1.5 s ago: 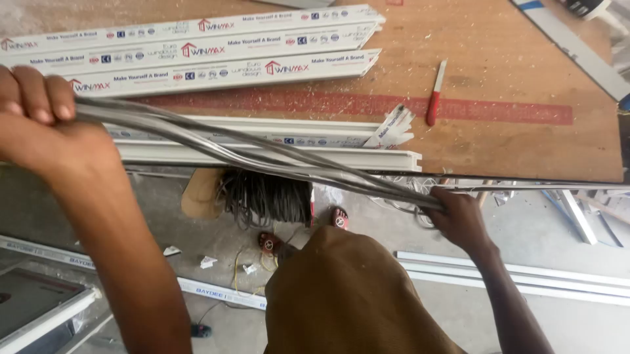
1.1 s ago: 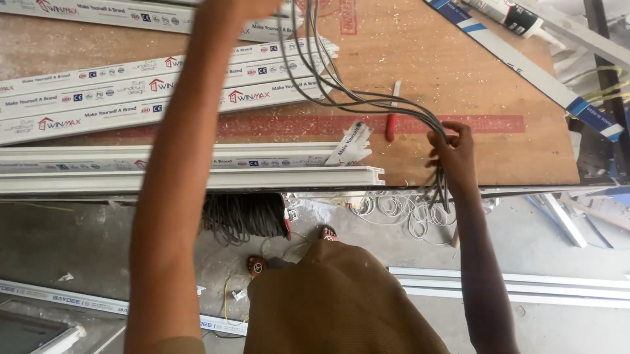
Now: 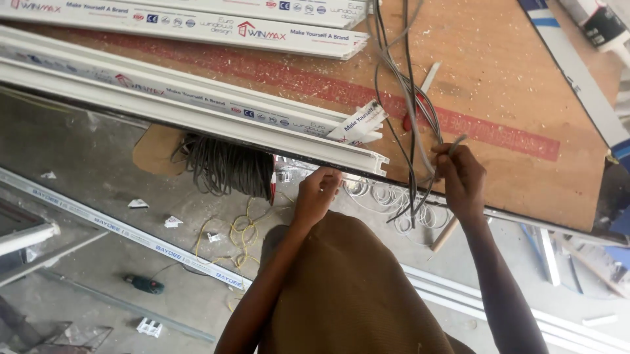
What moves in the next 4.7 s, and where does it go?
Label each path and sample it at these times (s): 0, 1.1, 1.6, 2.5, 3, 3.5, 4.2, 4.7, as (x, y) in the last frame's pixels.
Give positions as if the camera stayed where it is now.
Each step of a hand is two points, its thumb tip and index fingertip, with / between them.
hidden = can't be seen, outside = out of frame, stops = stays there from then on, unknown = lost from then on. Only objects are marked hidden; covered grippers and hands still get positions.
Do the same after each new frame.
bundle of grey rubber gasket strips: (408, 98) (388, 71) (431, 59) (424, 50) (421, 53) stops
white uPVC window profile: (182, 116) (251, 172) (315, 125) (334, 107) (329, 114) stops
left hand: (338, 178)/(340, 178) (339, 170)/(331, 163) (351, 144)/(343, 137) (354, 135)/(348, 129) stops
right hand: (437, 162)/(431, 154) (383, 167)/(384, 182) (426, 170)/(408, 189) (411, 170)/(415, 194) (414, 167)/(419, 190) (410, 166)/(418, 189) (397, 164)/(413, 183) (395, 165)/(414, 182)

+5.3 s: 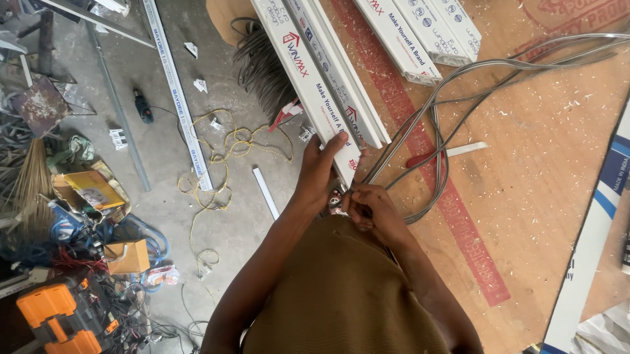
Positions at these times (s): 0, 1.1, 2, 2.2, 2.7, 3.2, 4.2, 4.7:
bundle of grey rubber gasket strips: (435, 110) (416, 134) stops
red-handled knife: (445, 153) (445, 153) (445, 153) (445, 153) (448, 150) (479, 155) (434, 185) (353, 189)
white uPVC window profile: (297, 63) (298, 63) (294, 72) (290, 75) (292, 74) (296, 74) (302, 65) (303, 72)
left hand: (343, 135)/(346, 130) (330, 144)/(343, 145) (292, 92)/(322, 95) (287, 112)/(330, 112) (286, 119)/(330, 114) (302, 125)/(322, 120) (318, 133)/(329, 123) (311, 136)/(322, 126)
right hand: (358, 194)/(348, 210) (364, 151)/(339, 159) (349, 162)/(330, 169) (404, 148)/(392, 163) (457, 138)/(475, 139) (471, 150)/(491, 159) (434, 187)/(444, 134) (366, 199)/(362, 171)

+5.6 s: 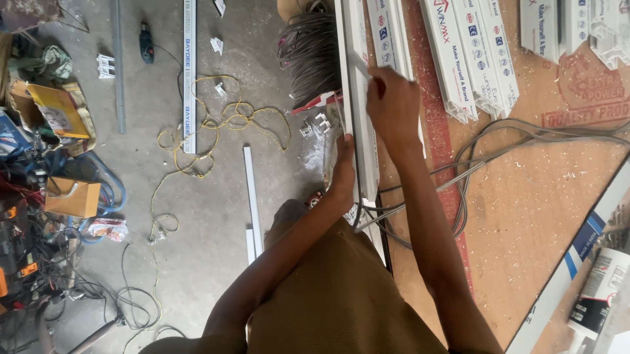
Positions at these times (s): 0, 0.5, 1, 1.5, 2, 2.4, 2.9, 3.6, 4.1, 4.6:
bundle of grey rubber gasket strips: (468, 167) (468, 167) (468, 167) (468, 167) (468, 167) (468, 167) (468, 167) (487, 164) stops
red-handled knife: (368, 76) (371, 149) (363, 194) (360, 126) (367, 108) (366, 104) (507, 185) (512, 194) stops
white uPVC window profile: (354, 74) (353, 77) (349, 85) (351, 78) (352, 71) (353, 61) (345, 82) (350, 82) (356, 82) (357, 80)
left hand: (348, 137)/(363, 137) (343, 141)/(356, 139) (337, 144)/(346, 142) (338, 143)/(356, 145) (341, 145)/(360, 152) (343, 145)/(363, 149) (335, 142)/(355, 140) (338, 140)/(353, 138) (353, 139)/(355, 137) (374, 152)/(358, 146)
right hand: (376, 90)/(374, 83) (377, 155)/(375, 143) (379, 200)/(377, 185) (373, 137)/(368, 127) (374, 119)/(371, 109) (367, 114)/(365, 105) (467, 199)/(475, 189) (374, 238)/(370, 223) (400, 258)/(404, 243) (367, 282)/(371, 278)

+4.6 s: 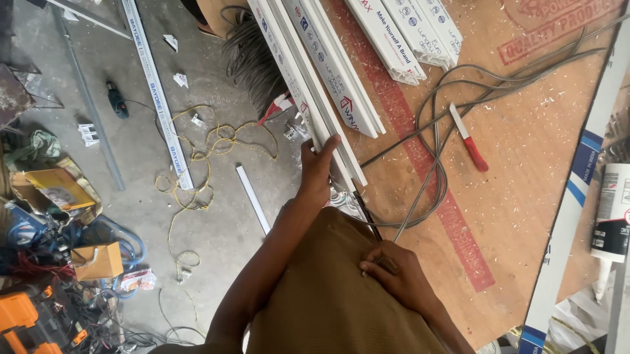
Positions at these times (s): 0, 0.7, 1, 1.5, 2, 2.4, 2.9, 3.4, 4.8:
bundle of grey rubber gasket strips: (438, 120) (438, 122) (437, 123) (437, 122) (436, 121) (435, 122) (432, 123) (416, 145) (416, 145)
red-handled knife: (468, 139) (468, 139) (468, 139) (468, 139) (468, 139) (468, 139) (468, 139) (468, 139) (382, 205)
white uPVC window profile: (297, 74) (301, 73) (301, 74) (301, 73) (299, 72) (298, 74) (298, 71) (286, 67) (291, 68)
left hand: (335, 138)/(323, 137) (339, 137)/(328, 133) (339, 136)/(327, 135) (339, 135)/(326, 134) (339, 135)/(325, 135) (338, 136)/(325, 135) (337, 137)/(327, 136) (334, 142)/(322, 135) (347, 133)/(321, 134)
right hand: (364, 266)/(368, 260) (371, 208)/(373, 205) (373, 204)/(374, 201) (372, 199)/(374, 192) (368, 195)/(371, 195) (365, 189)/(368, 188) (359, 182)/(370, 172) (357, 169)/(368, 178) (392, 223)/(393, 207)

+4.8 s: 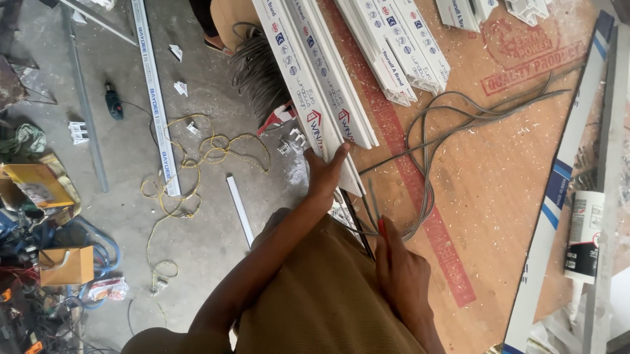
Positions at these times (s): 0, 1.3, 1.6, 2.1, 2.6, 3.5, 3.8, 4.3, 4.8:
red-handled knife: (379, 218) (348, 198) (309, 149) (305, 148) (302, 147) (294, 160) (303, 157) (373, 126) (473, 183)
white uPVC window profile: (298, 79) (294, 89) (295, 87) (294, 97) (287, 95) (293, 98) (289, 94) (297, 102) (290, 94)
left hand: (346, 147)/(320, 145) (321, 152)/(320, 154) (318, 154)/(322, 155) (314, 163)/(318, 162) (310, 164)/(310, 163) (311, 172)/(319, 175) (309, 174)/(320, 177) (315, 179)/(325, 178) (323, 180)/(329, 179)
right hand: (384, 237)/(385, 223) (356, 211)/(357, 196) (325, 145)/(331, 130) (344, 210)/(346, 187) (304, 94)/(308, 87) (308, 127)/(314, 126) (299, 94)/(305, 96) (387, 141)/(385, 131) (434, 203)/(437, 197)

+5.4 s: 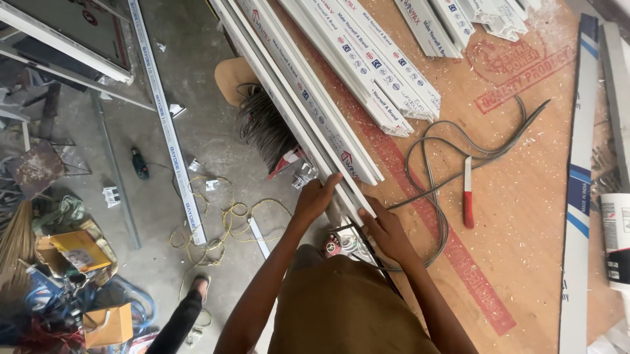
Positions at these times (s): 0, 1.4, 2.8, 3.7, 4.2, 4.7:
white uPVC window profile: (290, 113) (279, 110) (241, 193) (296, 114) (291, 96) (297, 91)
white uPVC window profile: (313, 90) (313, 90) (313, 90) (313, 90) (320, 94) (331, 84)
left hand: (339, 175)/(334, 188) (319, 165)/(320, 169) (287, 227)/(303, 224) (341, 159)/(301, 120) (333, 138)/(286, 113) (337, 124)/(295, 100)
right hand: (362, 210)/(359, 200) (361, 225)/(363, 213) (315, 242)/(301, 239) (356, 224)/(356, 203) (368, 202)/(389, 177) (383, 160)/(402, 144)

